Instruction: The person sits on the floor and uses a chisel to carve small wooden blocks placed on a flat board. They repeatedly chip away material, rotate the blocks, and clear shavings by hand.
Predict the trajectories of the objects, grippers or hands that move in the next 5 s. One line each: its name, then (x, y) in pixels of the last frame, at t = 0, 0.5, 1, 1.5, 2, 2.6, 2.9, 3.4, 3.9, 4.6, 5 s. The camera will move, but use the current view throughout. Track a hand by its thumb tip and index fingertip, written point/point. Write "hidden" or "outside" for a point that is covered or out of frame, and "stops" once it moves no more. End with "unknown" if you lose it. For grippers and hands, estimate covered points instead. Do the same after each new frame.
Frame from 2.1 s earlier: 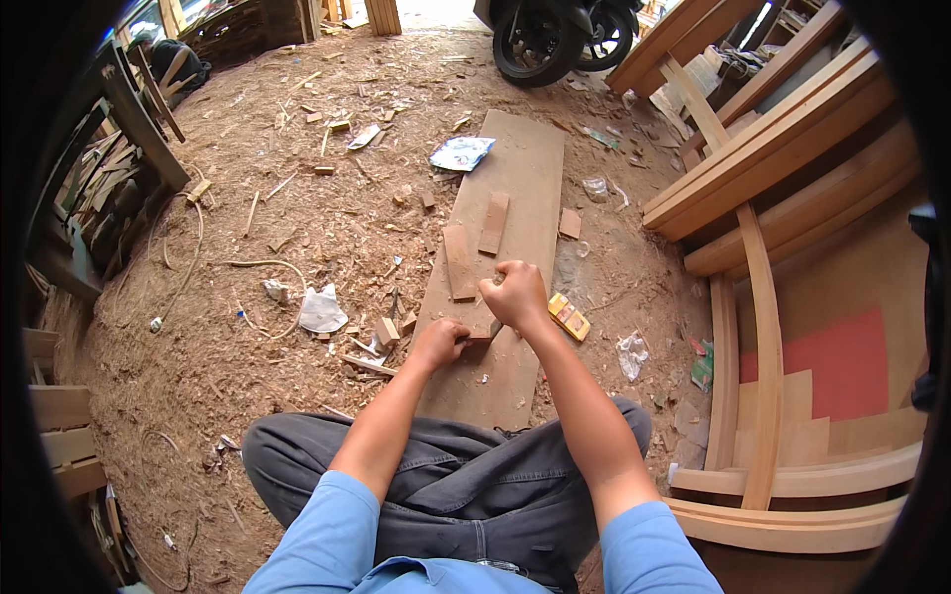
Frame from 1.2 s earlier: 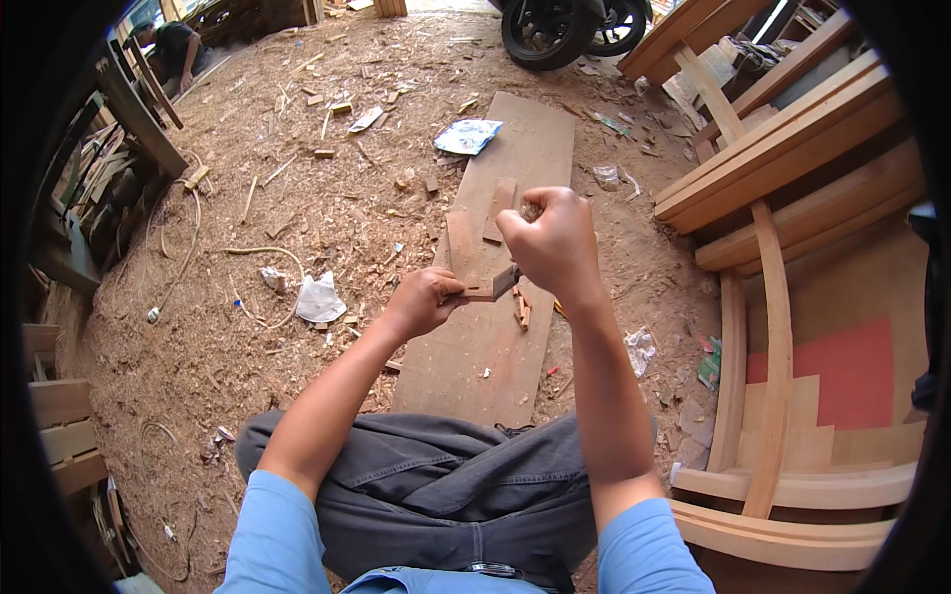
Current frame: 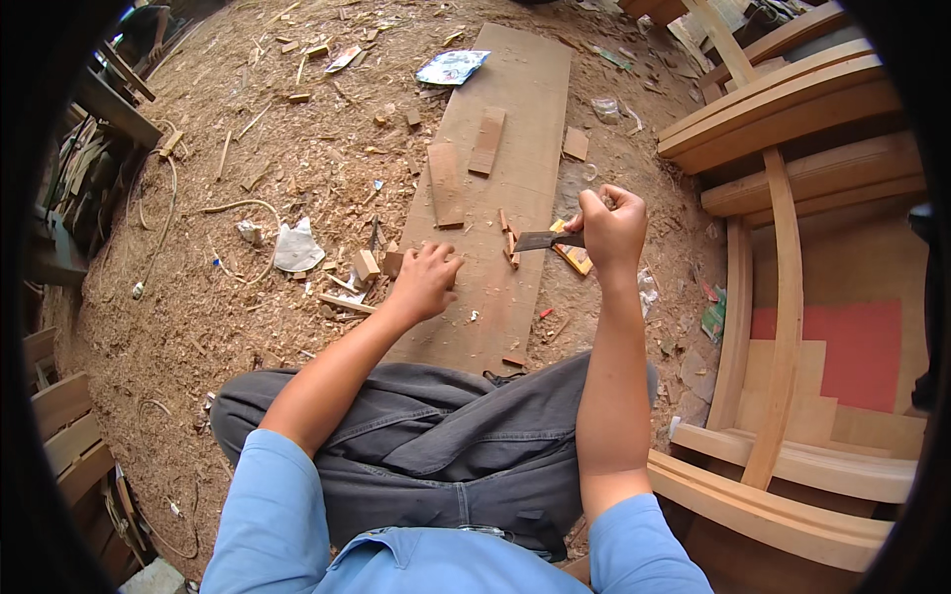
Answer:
wood-handled chisel: (565, 238) (584, 230) (586, 231) (589, 231) (563, 235) (495, 227) (493, 227) (476, 223) (467, 224) (484, 228) (494, 227)
reddish-brown wooden block: (416, 267) (423, 268) (423, 268) (423, 265) (435, 277) (456, 281) stops
small brown wooden peg: (513, 362) (515, 361) (508, 271) (515, 256) (515, 256) hidden hidden hidden hidden hidden hidden
left hand: (455, 293)/(460, 261) (501, 362)/(504, 350) (505, 274)/(495, 274) (475, 258)/(465, 238) (423, 277)/(423, 262) (445, 281)/(447, 271) stops
right hand: (588, 195)/(593, 217) (613, 188)/(614, 212) (610, 190)/(612, 213) (613, 191)/(616, 217) (581, 192)/(585, 212) (484, 216)/(499, 227) (482, 218)/(496, 228) (466, 217)/(477, 221) (460, 217)/(471, 213) (475, 223)/(486, 214) (486, 227)/(493, 220)

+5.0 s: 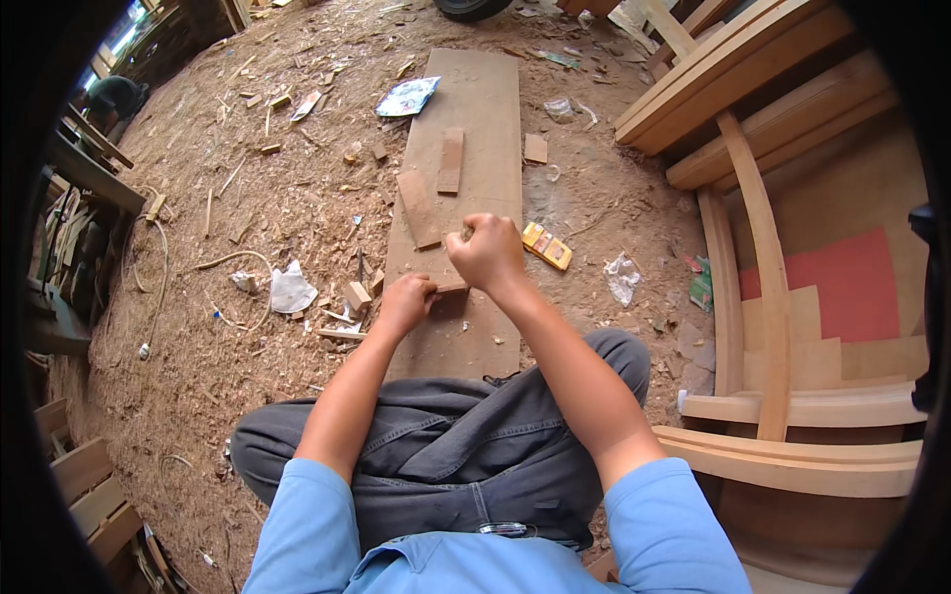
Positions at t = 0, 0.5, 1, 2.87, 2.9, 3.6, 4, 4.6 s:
wood-handled chisel: (467, 239) (458, 236) (458, 244) (449, 248) (449, 250) (460, 241) (470, 265) (464, 264)

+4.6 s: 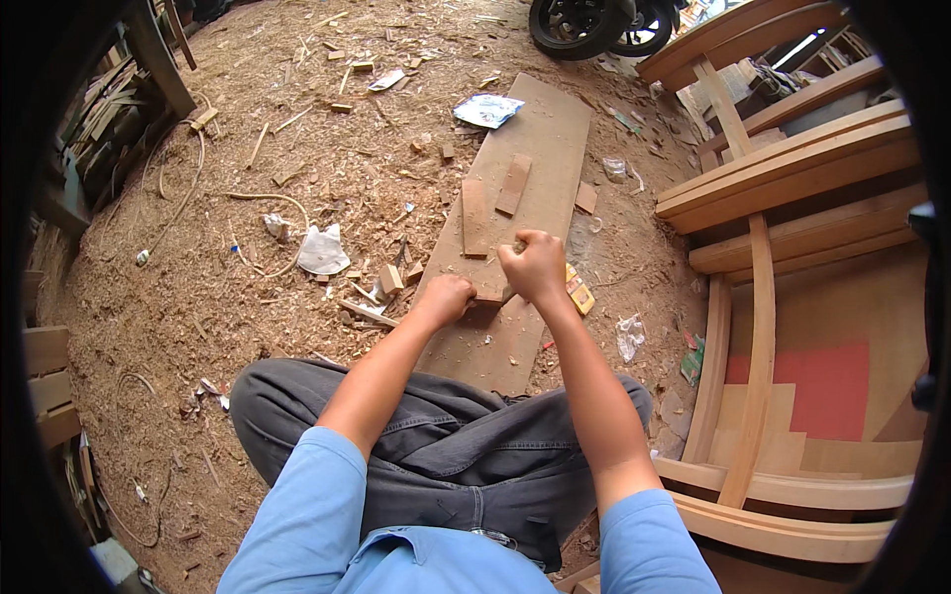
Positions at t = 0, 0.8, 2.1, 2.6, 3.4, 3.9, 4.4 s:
wood-handled chisel: (514, 282) (561, 229) (551, 232) (506, 281) (505, 278) stops
reddish-brown wooden block: (478, 306) (499, 249) (493, 252) (457, 301) (465, 299) stops
left hand: (471, 305)/(466, 301) (484, 251)/(486, 244) (481, 254)/(479, 249) (445, 298)/(449, 293) (460, 299)/(457, 296) stops
right hand: (508, 249)/(516, 255) (569, 179)/(577, 199) (564, 188)/(569, 209) (511, 248)/(518, 258) (508, 246)/(518, 258) (504, 245)/(519, 257) (495, 246)/(508, 256)

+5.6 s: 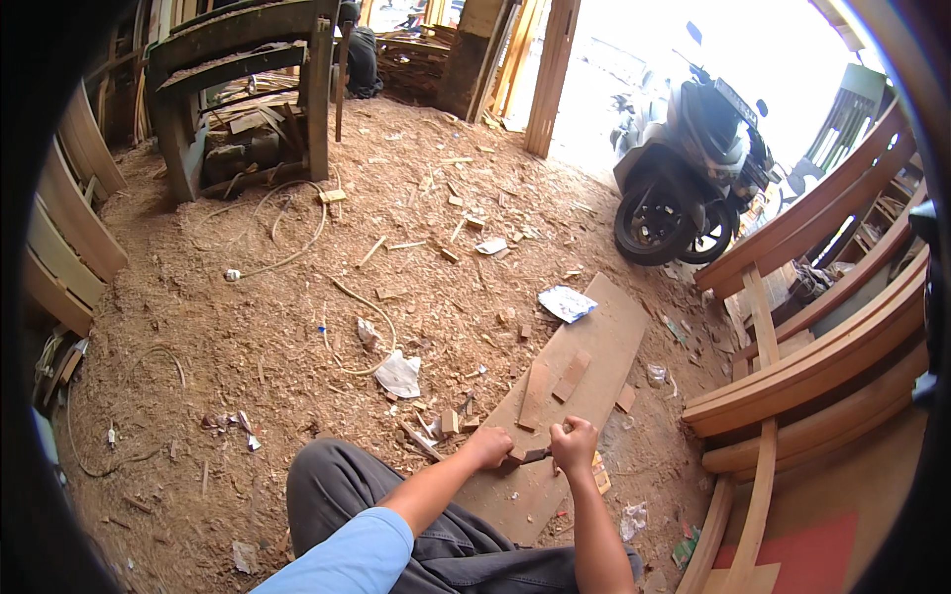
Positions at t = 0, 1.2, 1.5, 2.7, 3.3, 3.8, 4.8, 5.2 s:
wood-handled chisel: (547, 451) (545, 450) (545, 450) (545, 451) (586, 429) (536, 460) (557, 475) (563, 482)
reddish-brown wooden block: (508, 460) (508, 460) (508, 459) (508, 460) (536, 438) (505, 461) (502, 449) (501, 451)
left hand: (504, 456)/(501, 453) (501, 456)/(500, 452) (502, 456)/(501, 453) (502, 456)/(501, 452) (530, 437)/(532, 433) (502, 460)/(504, 456) (501, 454)/(502, 442) (501, 455)/(502, 444)
right hand: (560, 426)/(563, 436) (555, 422)/(559, 432) (556, 423)/(560, 432) (553, 422)/(558, 430) (596, 392)/(598, 405) (541, 432)/(544, 432) (573, 436)/(566, 444) (589, 447)/(584, 456)

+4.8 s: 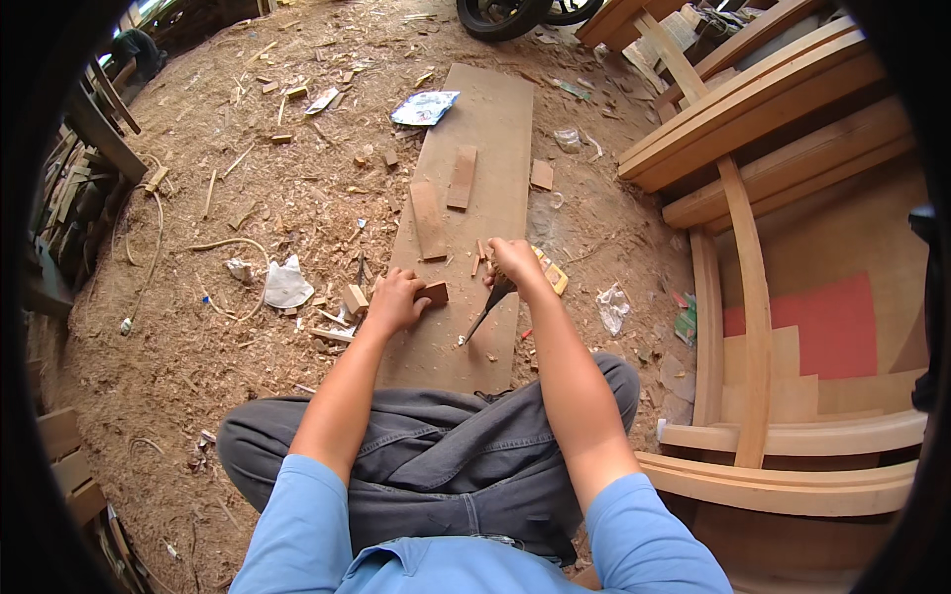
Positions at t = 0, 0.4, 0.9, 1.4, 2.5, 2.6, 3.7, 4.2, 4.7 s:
wood-handled chisel: (495, 297) (509, 300) (493, 293) (456, 321) (464, 328) (464, 328) (464, 328) (466, 328) (476, 300)
reddish-brown wooden block: (425, 296) (427, 298) (422, 300) (401, 287) (419, 299) (420, 299) (425, 296) (428, 295) (435, 297)
small pale wooden peg: hidden hidden hidden hidden hidden (563, 358) (489, 269) (489, 269) hidden
left hand: (427, 302)/(422, 288) (428, 303)/(424, 290) (425, 304)/(425, 290) (410, 283)/(408, 276) (419, 302)/(415, 290) (420, 301)/(417, 289) (425, 300)/(421, 285) (426, 299)/(424, 283) (433, 300)/(434, 285)
right hand: (491, 243)/(490, 256) (518, 248)/(521, 259) (506, 245)/(507, 272) (464, 276)/(469, 295) (558, 376)/(559, 367) (559, 370)/(563, 360) (486, 280)/(507, 278) (477, 302)/(507, 291) (467, 278)/(485, 248)

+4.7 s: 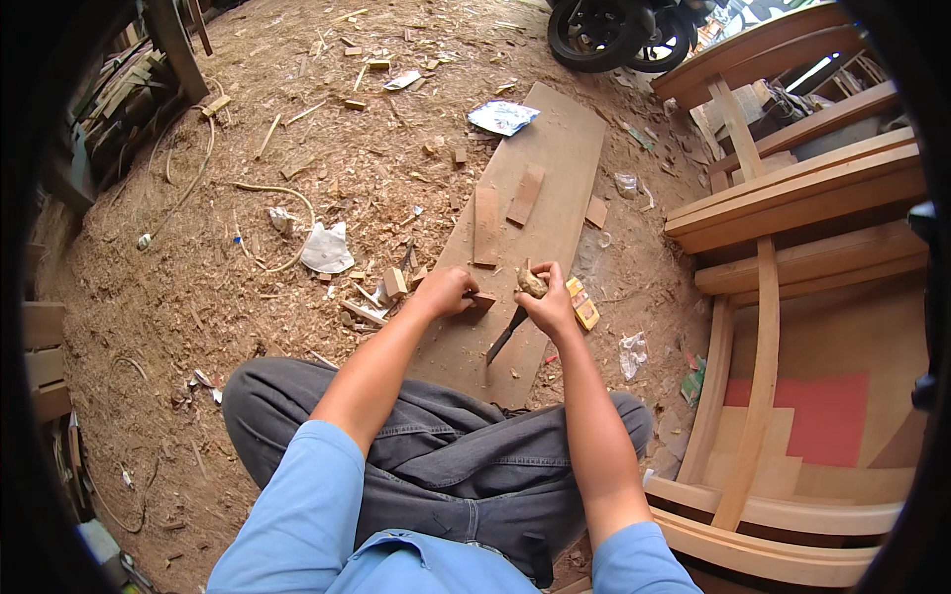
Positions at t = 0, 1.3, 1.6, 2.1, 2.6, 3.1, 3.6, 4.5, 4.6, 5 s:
wood-handled chisel: (519, 315) (522, 259) (524, 257) (522, 254) (510, 252) (499, 250) (504, 256) (513, 268) (511, 270) (513, 285)
right hand: (513, 292)/(536, 268) (503, 249)/(525, 235) (505, 245)/(515, 233) (504, 241)/(510, 226) (496, 247)/(502, 248) (489, 256)/(499, 253) (497, 252)/(508, 252) (503, 255)/(511, 257) stops

